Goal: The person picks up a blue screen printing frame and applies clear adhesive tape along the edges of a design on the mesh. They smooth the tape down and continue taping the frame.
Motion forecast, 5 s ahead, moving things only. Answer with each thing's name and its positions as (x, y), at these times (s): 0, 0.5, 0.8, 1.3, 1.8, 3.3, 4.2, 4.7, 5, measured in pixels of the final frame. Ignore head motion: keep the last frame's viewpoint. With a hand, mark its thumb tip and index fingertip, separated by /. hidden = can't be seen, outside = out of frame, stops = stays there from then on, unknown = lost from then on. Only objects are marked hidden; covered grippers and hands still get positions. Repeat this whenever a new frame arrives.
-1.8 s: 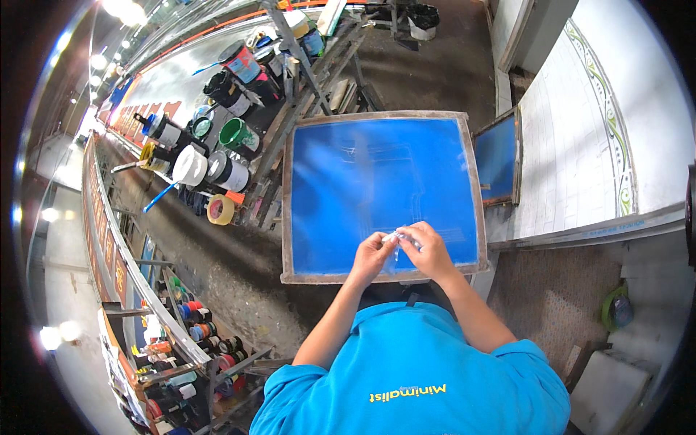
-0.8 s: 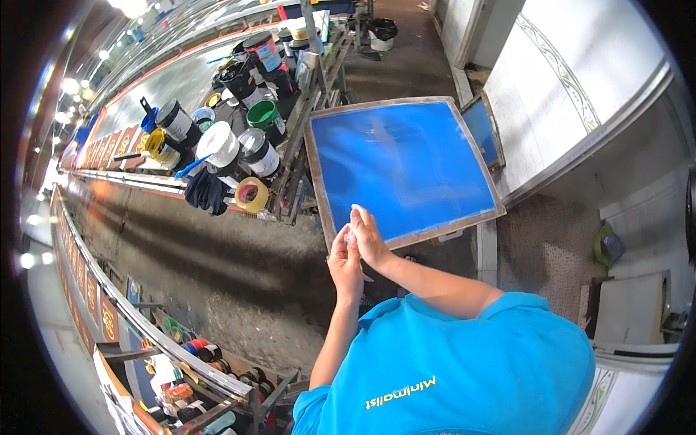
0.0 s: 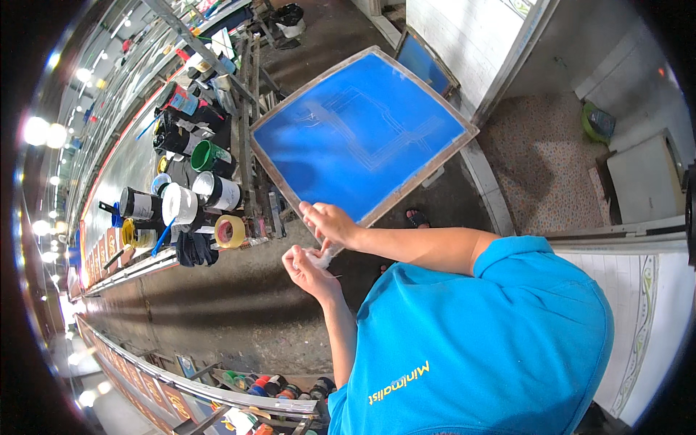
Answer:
crumpled wad of used tape: (320, 258) (322, 247) (314, 268) (302, 302) (333, 295) (315, 264) (318, 257) stops
left hand: (295, 249)/(302, 252) (309, 255)/(292, 241) (328, 257)/(315, 241) (298, 295)/(273, 290) (321, 295)/(340, 254) (303, 264)/(303, 279) (309, 252)/(308, 268) stops
right hand: (303, 203)/(311, 226) (323, 197)/(319, 195) (342, 193)/(337, 200) (300, 306)/(299, 303) (307, 285)/(318, 293) (342, 143)/(341, 141) (307, 131)/(304, 132) (308, 129)/(305, 131) (313, 127)/(304, 130)

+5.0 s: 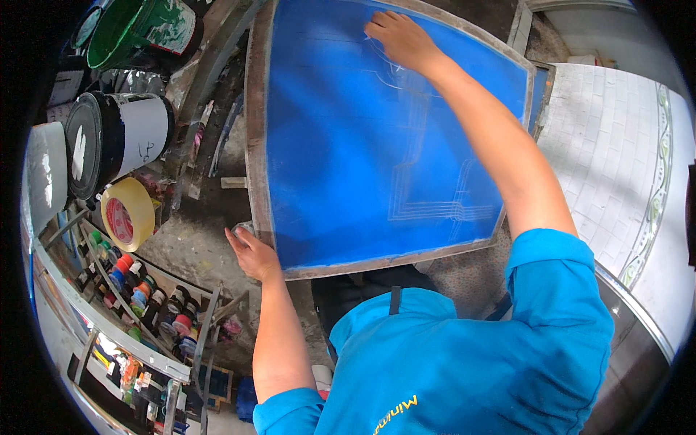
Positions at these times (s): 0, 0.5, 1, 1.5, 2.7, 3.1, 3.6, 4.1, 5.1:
crumpled wad of used tape: (245, 229) (245, 225) (243, 229) (244, 229) (245, 221) (329, 299) (346, 343) (445, 362) (518, 321)
small scrap of clear tape: (375, 46) (375, 46) (380, 50) (375, 49) (435, 223) (344, 319) hidden hidden hidden
left hand: (238, 228)/(224, 228) (241, 225)/(227, 224) (237, 228)/(225, 227) (238, 227)/(225, 227) (230, 226)/(220, 221) (296, 294)/(293, 246) (319, 348)/(358, 318) (375, 333)/(396, 291) (507, 320)/(520, 315)
right hand: (384, 39)/(366, 30) (377, 39)/(370, 19) (406, 63)/(402, 59) (376, 37)/(391, 63) (439, 227)/(440, 227) (341, 331)/(347, 323) (341, 358)/(354, 341) (461, 357)/(463, 346) (556, 336)/(554, 316)

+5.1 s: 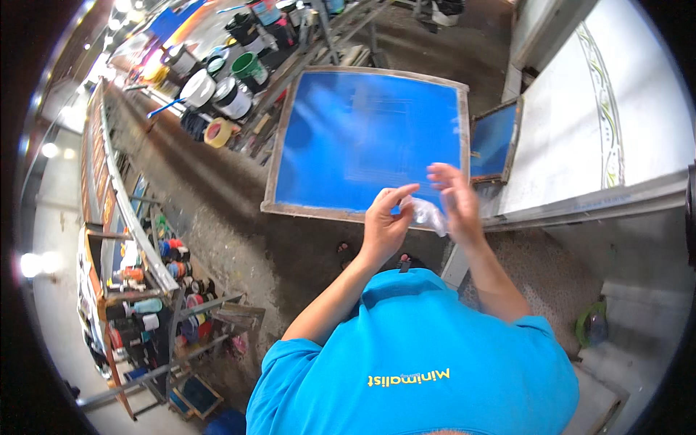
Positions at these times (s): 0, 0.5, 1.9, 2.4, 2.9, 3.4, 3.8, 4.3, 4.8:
crumpled wad of used tape: (427, 215) (470, 204) (413, 213) (387, 215) hidden hidden hidden hidden hidden
left hand: (408, 208)/(414, 193) (447, 231)/(453, 184) (386, 179)/(409, 119) (318, 145)/(344, 116) (301, 293)/(299, 303) (297, 270)/(306, 278) (315, 298)/(314, 306) (284, 253)/(293, 254) (305, 309)/(326, 313)
right hand: (444, 183)/(436, 170) (491, 178)/(489, 157) (471, 236)/(425, 157) (382, 232)/(393, 190) unknown

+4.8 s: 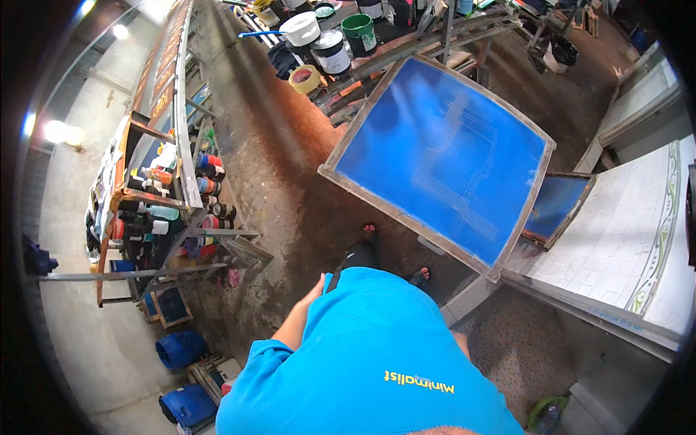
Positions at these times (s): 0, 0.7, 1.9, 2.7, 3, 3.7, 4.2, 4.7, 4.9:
roll of clear packing tape: (304, 79) (310, 55) (374, 149) (467, 249) (469, 257) (451, 242) (470, 247) (514, 209) (511, 209)
strip of clear tape: hidden hidden hidden hidden hidden (420, 226) (427, 224) (429, 209) (412, 201)
left hand: (323, 275)/(340, 288) (314, 93)/(302, 75) (363, 203)/(370, 183) (429, 225)/(434, 221) (434, 242)/(435, 235) (416, 213)/(415, 215) (411, 196)/(410, 199) (404, 187)/(385, 176) (326, 165)/(321, 147)
right hand: (447, 334)/(445, 335) (409, 303)/(405, 309) (356, 208)/(368, 178) (439, 261)/(454, 230) (434, 268)/(456, 240) (424, 245)/(443, 231) (448, 246)/(454, 232) (470, 245)/(474, 234) (473, 248)/(464, 234)

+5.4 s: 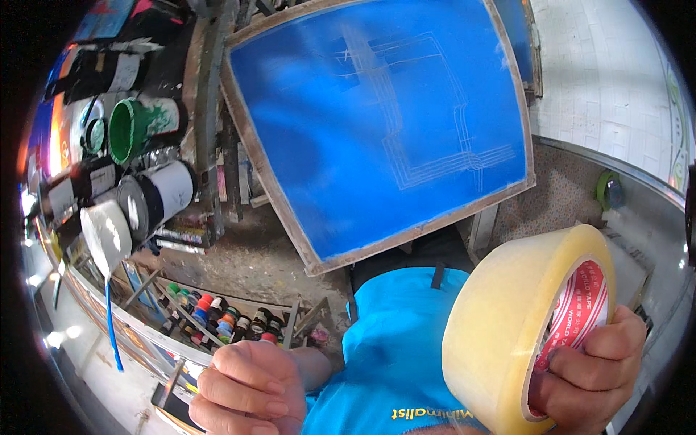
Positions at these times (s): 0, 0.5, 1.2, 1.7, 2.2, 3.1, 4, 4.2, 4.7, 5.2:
roll of clear packing tape: (530, 326) (484, 164) (488, 114) (441, 121) (441, 121) (441, 121) (441, 121) (441, 121) (441, 121) (442, 126)
strip of clear tape: (381, 422) (423, 227) (425, 191) (426, 171) (383, 71) (357, 37) (351, 42) (361, 39) (372, 34) (363, 43)
left hand: outside (364, 251)/(354, 218) (377, 174)/(373, 161) (357, 164)/(345, 148) (348, 93)/(337, 82) (338, 47)/(305, 31) (306, 48)/(284, 42) (336, 55)/(323, 40) (380, 53)/(356, 27) (429, 80)/(421, 57)
right hand: (516, 366)/(521, 391) (496, 202)/(511, 206) (485, 152)/(488, 136) (433, 144)/(439, 109) (416, 79)/(417, 78) (374, 44)/(381, 45) (389, 26)/(394, 31) (392, 23)/(392, 31) (413, 18)/(404, 26) (444, 156)/(447, 136)

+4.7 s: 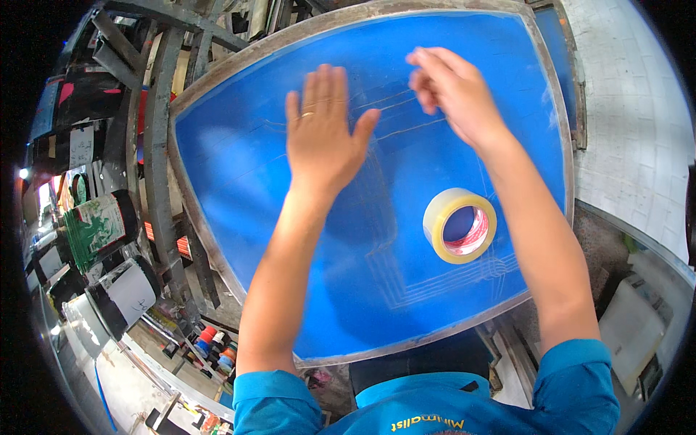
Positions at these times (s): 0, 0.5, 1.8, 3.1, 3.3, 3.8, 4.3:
roll of clear packing tape: (460, 225) (461, 226) (424, 284) (494, 309) (495, 308) (483, 298) (489, 187)
strip of clear tape: (353, 87) (338, 105) stops
strip of clear tape: hidden hidden hidden (397, 382) (399, 378) (395, 371) (306, 186)
left hand: (372, 113)/(335, 71) (445, 160)/(436, 119) (396, 270)/(401, 263) (330, 417)/(291, 429) (337, 404)/(296, 414) (320, 401)/(283, 411) (278, 189)/(277, 185)
right hand: (420, 52)/(409, 65) (457, 271)/(465, 244) (431, 314)/(437, 303) (483, 395)/(484, 402) (482, 393)/(482, 404) (487, 370)/(493, 390) (459, 222)/(470, 189)

